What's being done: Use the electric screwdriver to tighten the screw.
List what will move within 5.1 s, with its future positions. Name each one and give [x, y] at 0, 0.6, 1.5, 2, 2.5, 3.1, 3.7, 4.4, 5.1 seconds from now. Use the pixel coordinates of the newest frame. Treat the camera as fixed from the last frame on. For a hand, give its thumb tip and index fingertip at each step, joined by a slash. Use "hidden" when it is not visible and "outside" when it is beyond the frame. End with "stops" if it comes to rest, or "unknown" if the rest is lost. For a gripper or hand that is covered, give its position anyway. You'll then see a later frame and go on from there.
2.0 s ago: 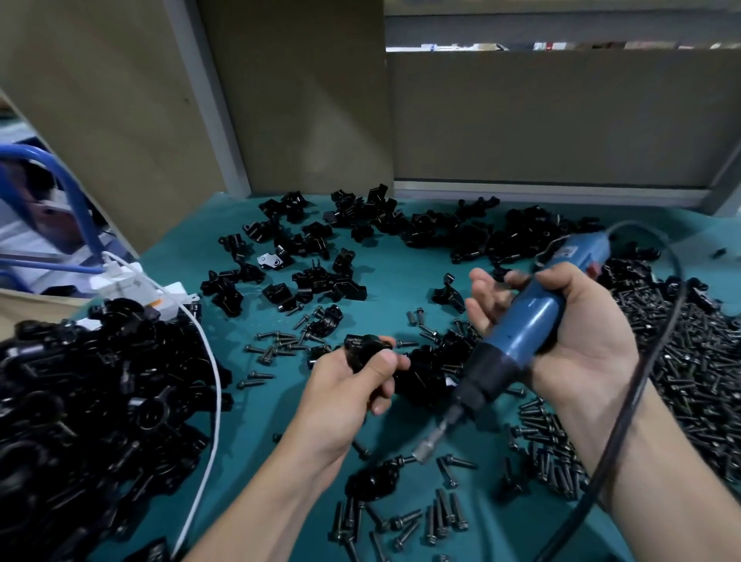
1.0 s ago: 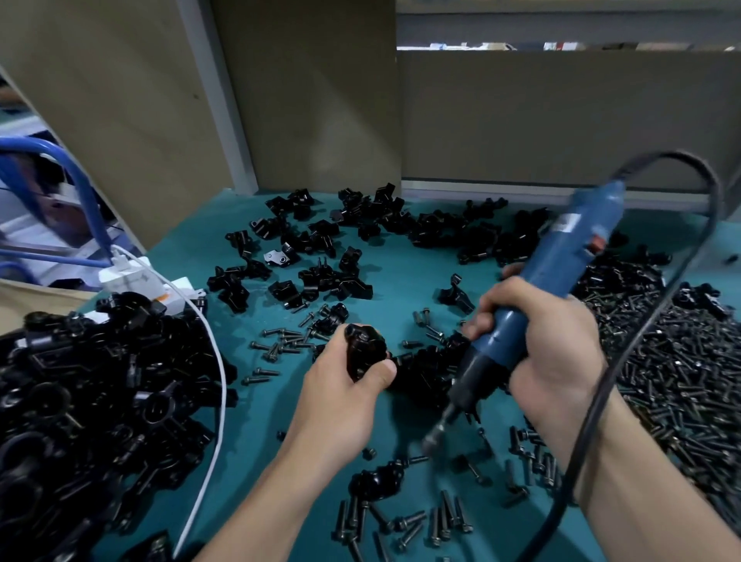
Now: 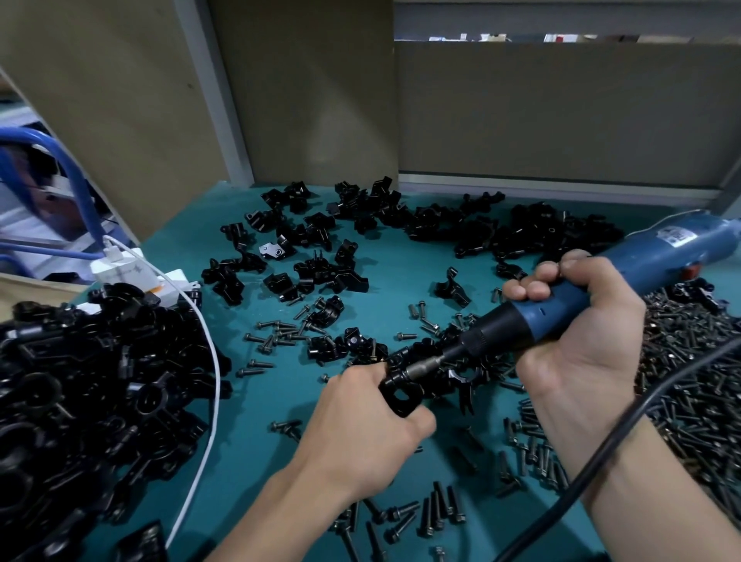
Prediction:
blue electric screwdriver: [573, 299] [550, 312] [554, 305] [571, 298] [559, 288] [543, 297] [520, 321] [528, 316] [562, 307]
black plastic clamp assembly: [399, 393] [389, 381] [393, 386] [399, 378] [364, 356] [371, 360] [355, 352] [376, 363] [376, 375]
left hand: [422, 414]/[409, 407] [402, 392]/[395, 397] [408, 401]/[395, 409] [420, 400]/[412, 396] [398, 370]/[394, 353] [404, 379]/[409, 376] [389, 365]/[383, 367] [412, 383]/[415, 376] [411, 394]/[395, 406]
right hand: [545, 268]/[567, 268] [528, 279]/[549, 282] [524, 279]/[547, 281] [536, 268]/[552, 248] [622, 208]/[531, 247] [620, 208]/[506, 251] [562, 225]/[490, 267] [510, 251]/[517, 272] [552, 266]/[564, 269]

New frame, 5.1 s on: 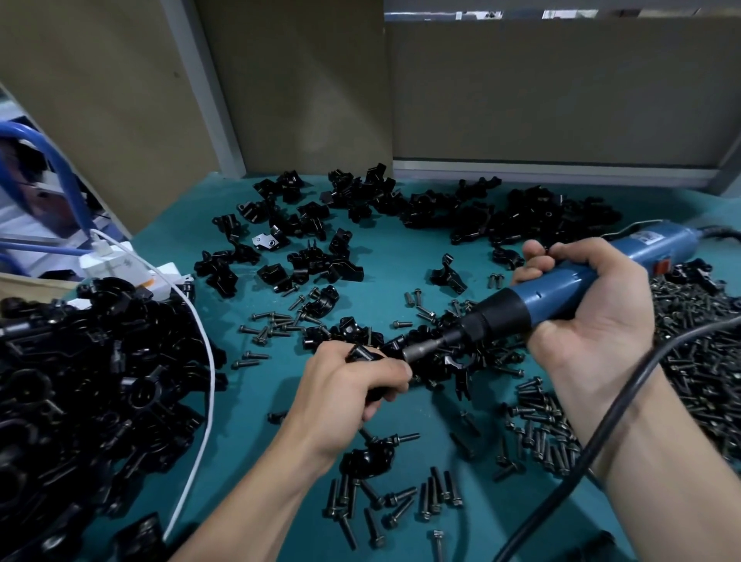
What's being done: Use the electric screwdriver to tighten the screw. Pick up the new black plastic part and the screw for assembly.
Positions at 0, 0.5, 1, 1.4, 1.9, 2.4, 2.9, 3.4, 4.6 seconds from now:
blue electric screwdriver: [558, 290] [568, 285] [554, 284] [545, 290] [556, 282] [556, 284] [560, 272] [546, 332] [535, 354]
black plastic clamp assembly: [370, 363] [368, 357] [383, 369] [379, 370] [393, 385] [388, 414] [349, 341] [338, 334] [355, 337]
left hand: [406, 381]/[390, 394] [401, 378]/[394, 383] [408, 387]/[399, 393] [401, 387]/[388, 396] [421, 408]/[410, 365] [421, 426]/[430, 405] [379, 359]/[371, 330] [358, 332]/[353, 317] [388, 348]/[367, 310]
right hand: [547, 248]/[560, 251] [561, 240]/[573, 243] [536, 242]/[547, 245] [523, 250]/[541, 256] [537, 249]/[550, 248] [554, 249]/[547, 237] [552, 236]/[542, 230] [498, 300]/[536, 261] [481, 338]/[451, 348]

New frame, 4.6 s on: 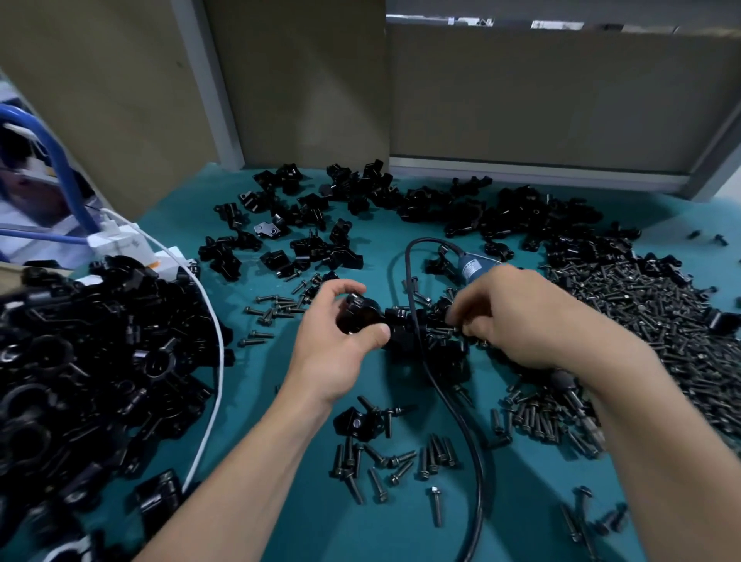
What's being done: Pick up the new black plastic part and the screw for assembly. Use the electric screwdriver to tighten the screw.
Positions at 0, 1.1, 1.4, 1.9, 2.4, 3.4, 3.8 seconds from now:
blue electric screwdriver: [521, 336] [521, 336] [521, 336] [521, 336] [521, 336] [514, 316] [555, 268]
black plastic clamp assembly: [359, 315] [382, 316] [381, 318] [382, 322] [381, 321] [372, 312] [354, 307]
left hand: [389, 326]/[372, 289] [414, 342]/[408, 302] [405, 347]/[400, 305] [404, 347]/[402, 305] [404, 346]/[402, 302] [397, 315]/[389, 308] [378, 307]/[369, 294]
right hand: [476, 319]/[448, 327] [407, 301]/[418, 316] [413, 314]/[413, 318] [406, 310]/[415, 326] [408, 308]/[412, 327] [497, 319]/[515, 290] [539, 245]/[538, 235]

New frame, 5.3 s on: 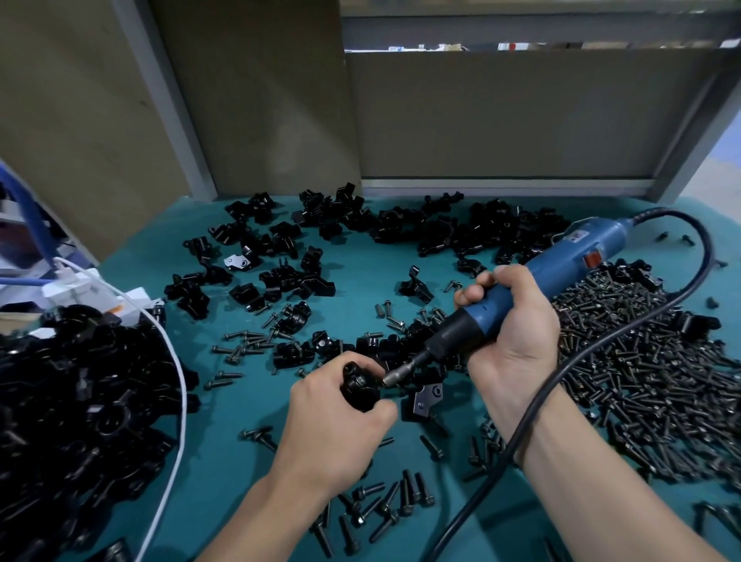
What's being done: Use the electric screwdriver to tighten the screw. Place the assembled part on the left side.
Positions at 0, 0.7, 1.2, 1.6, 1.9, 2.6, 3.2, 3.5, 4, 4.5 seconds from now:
blue electric screwdriver: [509, 298] [509, 295] [498, 305] [491, 309] [499, 300] [507, 331] [460, 325] stops
black plastic clamp assembly: [360, 387] [359, 387] [355, 389] [353, 388] [353, 388] [326, 354] [258, 311] [135, 364] outside hidden
left hand: [382, 403]/[388, 376] [382, 405]/[391, 364] [378, 407]/[387, 370] [377, 402]/[384, 363] [376, 405]/[380, 380] [347, 363]/[343, 343] [291, 312]/[285, 286] [105, 338]/[156, 325] outside [63, 350]/[2, 303]
right hand: [480, 271]/[496, 278] [474, 270]/[491, 275] [466, 277]/[480, 282] [465, 279]/[479, 286] [468, 276]/[484, 278] [473, 304]/[499, 256] [320, 328]/[324, 294] [138, 376]/[88, 349] [26, 318]/outside [175, 307]/[143, 273]

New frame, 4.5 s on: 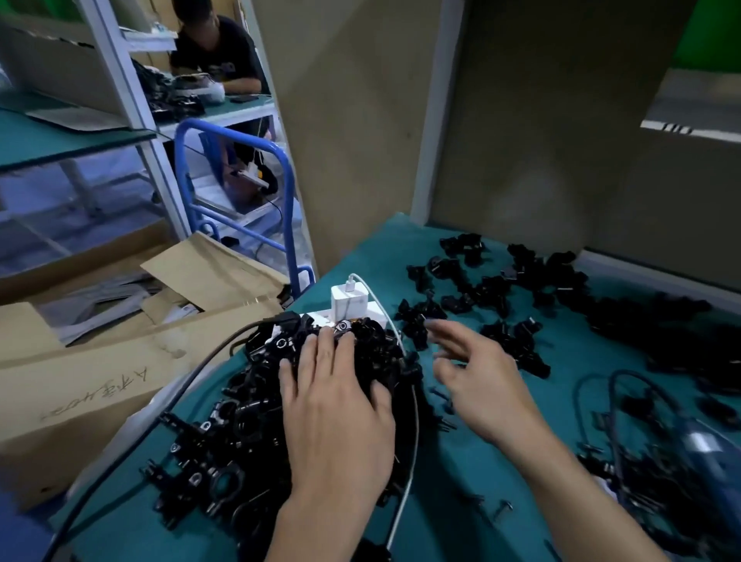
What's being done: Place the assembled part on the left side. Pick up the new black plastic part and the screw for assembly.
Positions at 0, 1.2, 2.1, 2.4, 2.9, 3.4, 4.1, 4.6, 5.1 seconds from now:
black plastic clamp half: hidden [563, 433] [618, 487] [610, 482] [549, 447] [527, 450] [530, 446] [580, 473] [576, 467]
black plastic clamp half: hidden hidden hidden hidden hidden hidden [617, 483] [644, 493] [621, 488]
left hand: [378, 374]/[345, 319] [555, 452]/[561, 395] [622, 486]/[647, 507] [610, 475]/[637, 507] [539, 445]/[582, 439] [521, 450]/[556, 446] [525, 446]/[552, 437] [606, 507]/[609, 501] [603, 493]/[608, 487]
right hand: [441, 357]/[423, 318] [577, 447]/[572, 419] [646, 521]/[649, 508] [633, 508]/[625, 499] [694, 506]/[682, 464] [659, 502]/[625, 446] [598, 488]/[607, 481] [653, 488]/[624, 449] [612, 506]/[614, 460]

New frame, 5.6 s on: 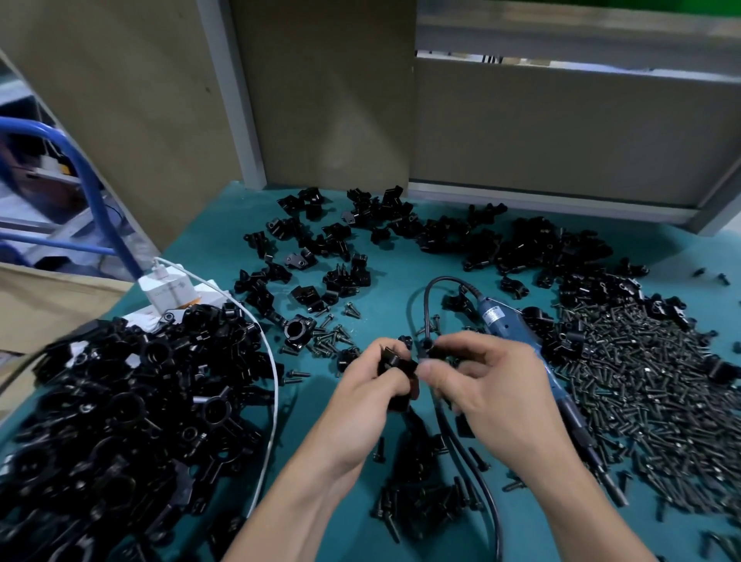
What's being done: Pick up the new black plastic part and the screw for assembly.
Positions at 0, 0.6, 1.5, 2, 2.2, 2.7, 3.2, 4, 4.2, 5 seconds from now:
black plastic clamp half: [397, 369] [414, 376] [422, 343] [387, 338] [387, 338] [415, 351] [428, 359] [421, 354] [430, 362] [423, 365]
black plastic clamp half: [431, 353] [431, 377] [435, 351] [403, 347] [403, 348] [427, 355] [439, 365] [433, 361] [444, 368] [438, 367]
dark metal screw: hidden hidden hidden hidden hidden [445, 352] [454, 361] [458, 356] [464, 356] [452, 367]
left hand: [409, 388]/[415, 370] [424, 416]/[440, 337] [415, 337]/[431, 330] [399, 341]/[397, 326] [398, 341]/[395, 326] [427, 358]/[428, 340] [428, 361]/[440, 343] [434, 363]/[438, 341] [447, 373]/[452, 345] [440, 375]/[447, 350]
right hand: [414, 365]/[425, 344] [429, 396]/[415, 352] [420, 360]/[422, 336] [485, 444]/[469, 436] [485, 461]/[463, 448] [444, 358]/[437, 344] [429, 381]/[444, 350] [471, 353]/[469, 351] [477, 355]/[474, 353] [450, 369]/[450, 365]

